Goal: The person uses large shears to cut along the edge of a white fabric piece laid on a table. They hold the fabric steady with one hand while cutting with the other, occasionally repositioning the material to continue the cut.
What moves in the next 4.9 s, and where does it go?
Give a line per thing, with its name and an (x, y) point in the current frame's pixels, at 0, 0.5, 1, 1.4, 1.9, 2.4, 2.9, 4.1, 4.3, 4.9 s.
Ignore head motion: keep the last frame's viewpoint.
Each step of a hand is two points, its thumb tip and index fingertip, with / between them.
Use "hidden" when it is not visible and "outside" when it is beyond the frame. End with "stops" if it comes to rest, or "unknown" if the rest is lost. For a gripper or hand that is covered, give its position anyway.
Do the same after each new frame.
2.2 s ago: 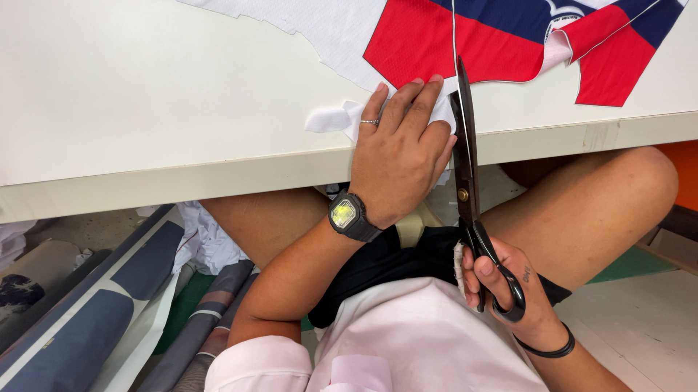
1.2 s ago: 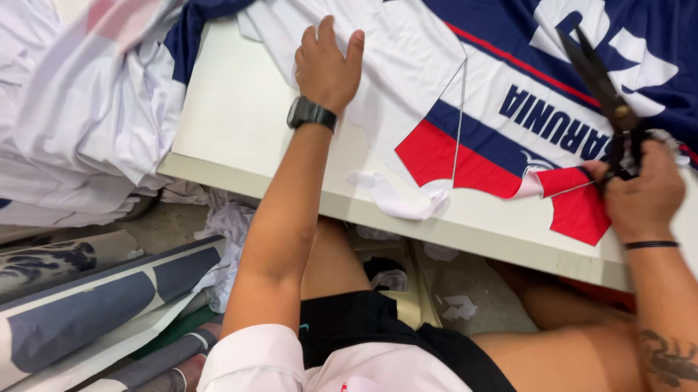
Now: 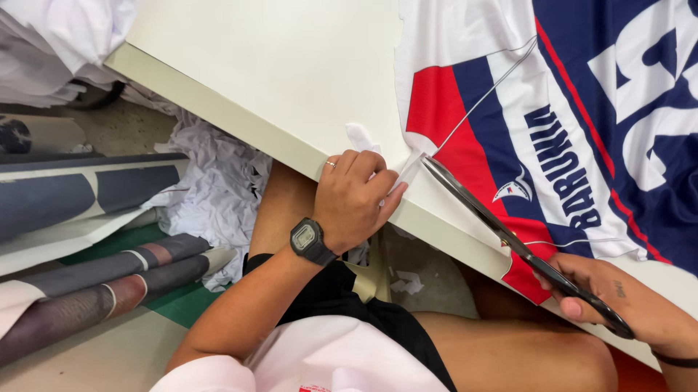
large black shears: (517, 246) (521, 227) (527, 226) (533, 225) (532, 224) (536, 223) (540, 216) (548, 207) (543, 200) (543, 192)
white fabric with navy and red jersey print: (578, 125) (568, 125) (567, 127) (564, 129) (561, 127) (557, 124) (555, 121) (557, 111) (552, 110) (544, 107)
left hand: (399, 185)/(390, 180) (414, 161)/(406, 113) (413, 160)/(403, 114) (412, 153)/(397, 110) (410, 152)/(397, 108) (409, 151)/(395, 106) (409, 152)/(394, 107) (404, 154)/(390, 107) stops
right hand: (567, 309)/(559, 290) (573, 286)/(562, 269) (573, 289)/(569, 267) (573, 284)/(572, 264) (572, 278)/(575, 263) (569, 276)/(579, 263) (575, 271)/(585, 258) (600, 252)/(592, 240) (591, 249)/(590, 234) (586, 245)/(600, 226)

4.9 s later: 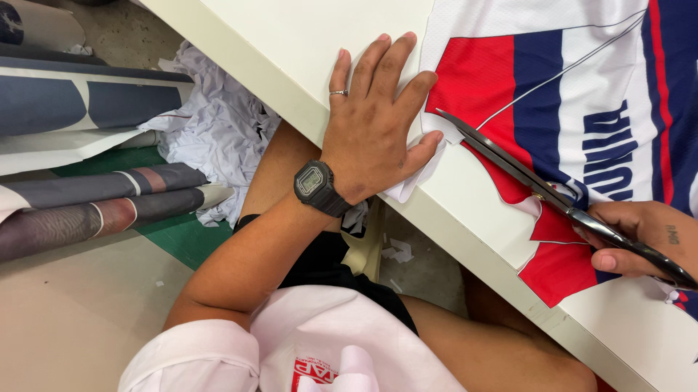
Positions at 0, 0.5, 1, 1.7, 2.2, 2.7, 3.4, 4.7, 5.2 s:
large black shears: (556, 199) (566, 194) (575, 191) (579, 178) (570, 162) (567, 160) (569, 160) (644, 289) (567, 336)
white fabric with navy and red jersey print: (616, 109) (603, 111) (599, 111) (598, 104) (586, 94) (603, 94) (629, 93) outside outside
right hand: (589, 261)/(604, 244) (595, 257)/(608, 235) (605, 250)/(623, 230) (626, 238)/(629, 213) (614, 223)/(626, 198) (615, 219)/(627, 195) (629, 224)/(623, 196) (587, 336)/(634, 342) (503, 388)/(529, 366)

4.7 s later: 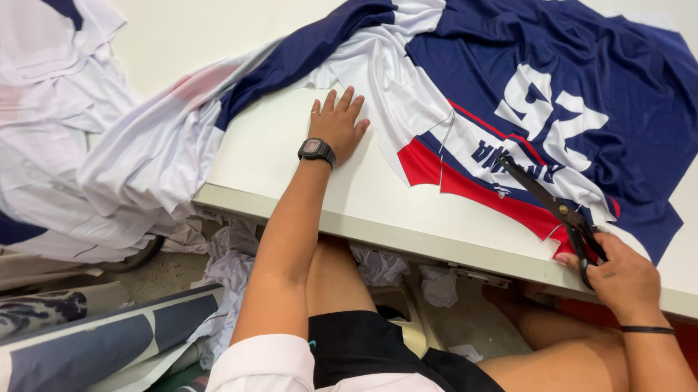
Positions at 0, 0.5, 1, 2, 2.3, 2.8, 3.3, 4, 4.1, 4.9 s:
large black shears: (565, 212) (535, 256) (473, 280) (459, 266) (457, 264) (460, 269) (460, 268) (448, 249) stops
white fabric with navy and red jersey print: (502, 103) (502, 103) (502, 103) (439, 131) (440, 131) (440, 131) (433, 132) (429, 132) (428, 132) (423, 135)
left hand: (368, 123)/(361, 96) (393, 189)/(387, 153) (401, 219)/(391, 182) stops
right hand: (560, 259)/(592, 248) (521, 308)/(534, 292) (494, 321)/(491, 326) (479, 299)/(479, 310) (479, 297)/(481, 312) (475, 305)/(486, 319) (475, 305)/(486, 317) (468, 278)/(476, 300) (466, 278)/(476, 300) (459, 284)/(473, 302)

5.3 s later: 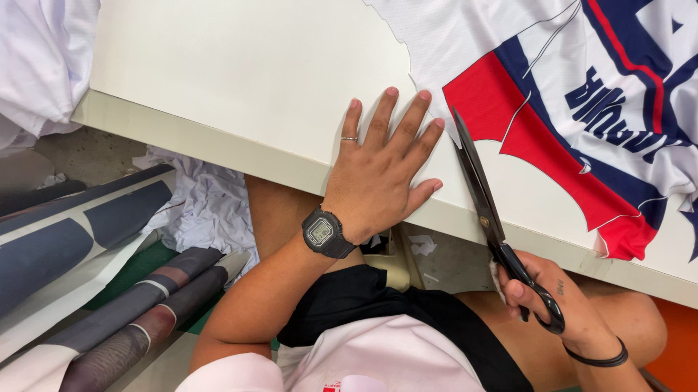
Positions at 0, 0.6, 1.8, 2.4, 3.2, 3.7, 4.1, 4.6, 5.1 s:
large black shears: (490, 223) (483, 209) (471, 201) (509, 246) outside outside outside (652, 59) (671, 127)
white fabric with navy and red jersey print: (573, 78) (571, 76) (560, 60) (614, 8) outside outside outside outside outside
left hand: (438, 184)/(438, 121) (437, 183)/(437, 121) (433, 181)/(429, 121) (420, 145)/(419, 108) (405, 144)/(375, 122) outside unknown
right hand: (510, 281)/(511, 292) (502, 266)/(503, 281) (487, 256)/(488, 272) (527, 297)/(516, 294) (680, 221)/outside outside outside (603, 136)/(672, 104) (588, 190)/(640, 169)

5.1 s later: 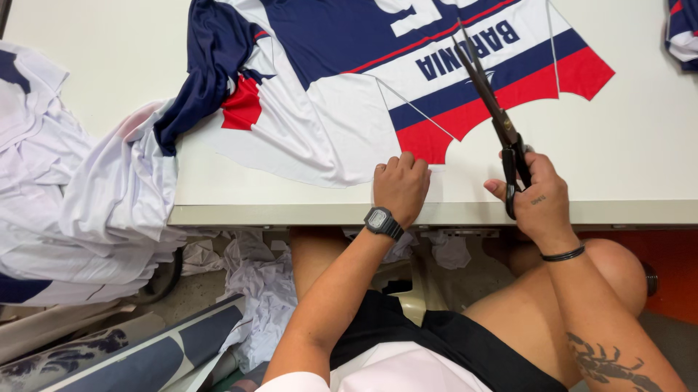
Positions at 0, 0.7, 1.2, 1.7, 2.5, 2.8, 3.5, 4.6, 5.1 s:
large black shears: (506, 130) (535, 233) (460, 271) (454, 262) (435, 231) (435, 229) (433, 220) (430, 203) (423, 178)
white fabric with navy and red jersey print: (376, 65) (391, 79) (387, 94) (381, 110) (369, 114) (367, 115) (366, 113) stops
left hand: (430, 173)/(420, 173) (445, 172)/(436, 173) (399, 175)/(399, 160) (401, 180)/(399, 165) (394, 171)/(392, 162) (393, 170)/(391, 162) (386, 167)/(388, 163) (383, 168)/(383, 165) (383, 170)/(383, 167)
right hand: (485, 183)/(512, 159) (507, 293)/(513, 270) (476, 317)/(468, 322) (467, 309)/(461, 313) (434, 267)/(434, 279) (435, 265)/(436, 281) (435, 254)/(435, 272) (429, 234)/(439, 257) (430, 205)/(430, 227)

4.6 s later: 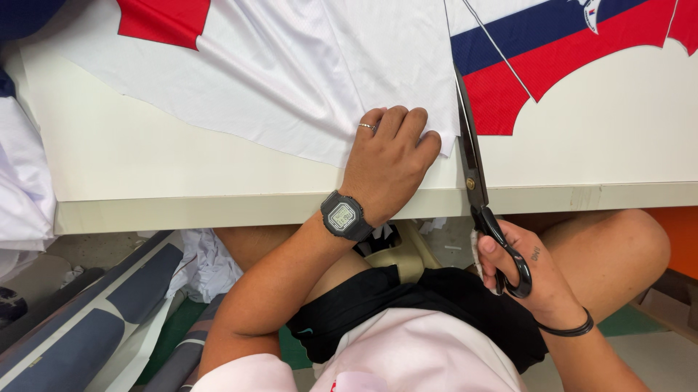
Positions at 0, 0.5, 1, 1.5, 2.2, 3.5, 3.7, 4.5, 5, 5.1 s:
large black shears: (474, 187) (474, 157) (470, 154) (473, 142) (469, 120) (463, 95) (463, 95) (463, 95) (482, 109) (508, 126)
white fabric with navy and red jersey print: (393, 52) (391, 45) (389, 47) (391, 42) (390, 37) (386, 26) (386, 28) (387, 25) (396, 15) (398, 3)
right hand: (479, 236)/(482, 256) (492, 206)/(476, 222) (485, 198)/(483, 227) (498, 185)/(478, 208) (489, 160)/(477, 188) (486, 134)/(478, 164) (483, 135)/(480, 166) (475, 135)/(482, 167) (527, 156)/(496, 181) (546, 186)/(522, 195)

